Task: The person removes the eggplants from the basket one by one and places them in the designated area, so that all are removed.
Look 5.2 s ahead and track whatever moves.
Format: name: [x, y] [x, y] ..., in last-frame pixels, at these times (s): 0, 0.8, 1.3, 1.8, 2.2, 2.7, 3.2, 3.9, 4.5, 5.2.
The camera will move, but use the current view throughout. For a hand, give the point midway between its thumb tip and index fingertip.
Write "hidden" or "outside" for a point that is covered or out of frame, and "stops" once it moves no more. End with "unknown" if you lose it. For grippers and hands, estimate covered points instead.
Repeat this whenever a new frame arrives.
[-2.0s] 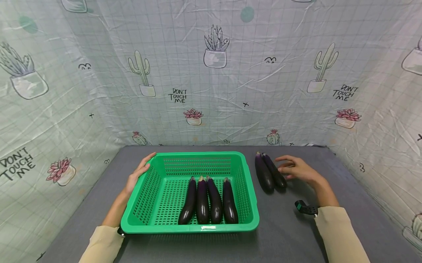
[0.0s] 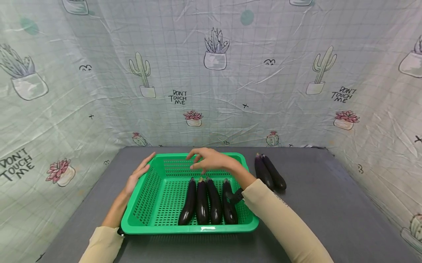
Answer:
dark purple eggplant: [189, 202] [189, 203] [186, 204] [185, 203] [186, 202] [185, 200] [185, 195] [187, 188] [194, 180] [207, 171]
right hand: [186, 165] [176, 188] [173, 194] [174, 196] [174, 194] [174, 190] [173, 186] [177, 180] [185, 171] [198, 159]

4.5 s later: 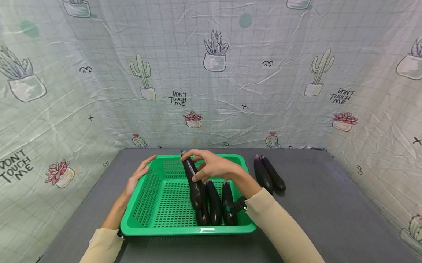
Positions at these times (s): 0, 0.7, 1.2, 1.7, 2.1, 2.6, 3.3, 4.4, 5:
dark purple eggplant: [194, 181] [207, 171] [222, 166] [236, 164] [250, 163] [265, 164] [283, 166] [291, 171] [289, 172]
right hand: [185, 171] [197, 160] [212, 153] [228, 152] [244, 152] [260, 155] [276, 154] [285, 160] [284, 164]

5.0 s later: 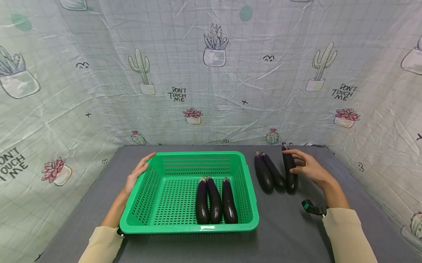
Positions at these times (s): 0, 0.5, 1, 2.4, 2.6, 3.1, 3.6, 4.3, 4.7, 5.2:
right hand: [285, 161] [286, 162] [285, 162] [282, 165] [282, 165] [280, 165] [279, 167] [279, 167] [281, 159] [275, 154]

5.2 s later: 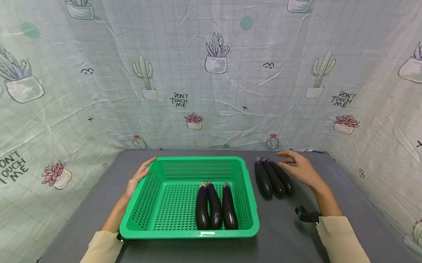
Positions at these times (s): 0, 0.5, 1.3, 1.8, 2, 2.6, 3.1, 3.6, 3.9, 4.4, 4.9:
dark purple eggplant with pale green stem: [202, 206] [202, 206] [202, 206] [202, 206] [202, 206] [198, 207] [194, 207] [197, 208] [195, 206] [194, 197] [197, 183]
right hand: [276, 159] [265, 157] [214, 163] [198, 171] [195, 177] [191, 193] [185, 200] [185, 205] [185, 201] [182, 195] [187, 180]

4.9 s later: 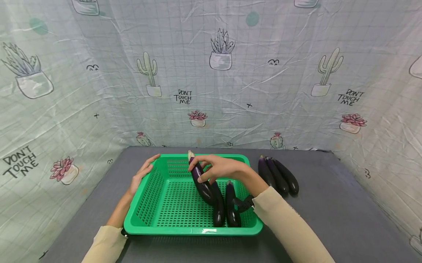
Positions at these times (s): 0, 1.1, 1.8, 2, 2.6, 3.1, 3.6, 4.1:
dark purple eggplant with pale green stem: [201, 180] [235, 162] [261, 163] [267, 165] [281, 163] [290, 165] [297, 165] [301, 166]
right hand: [191, 177] [228, 157] [257, 160] [263, 161] [276, 159] [284, 158] [291, 157] [295, 158]

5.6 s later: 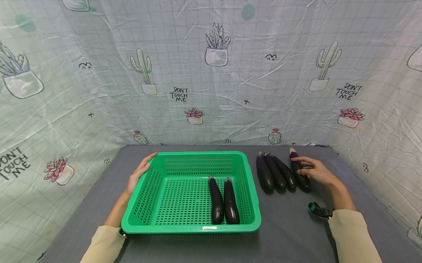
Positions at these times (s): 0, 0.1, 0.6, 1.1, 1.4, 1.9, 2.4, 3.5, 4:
right hand: [294, 166] [294, 165] [295, 164] [295, 166] [295, 166] [295, 166] [295, 166] [293, 152] [279, 149]

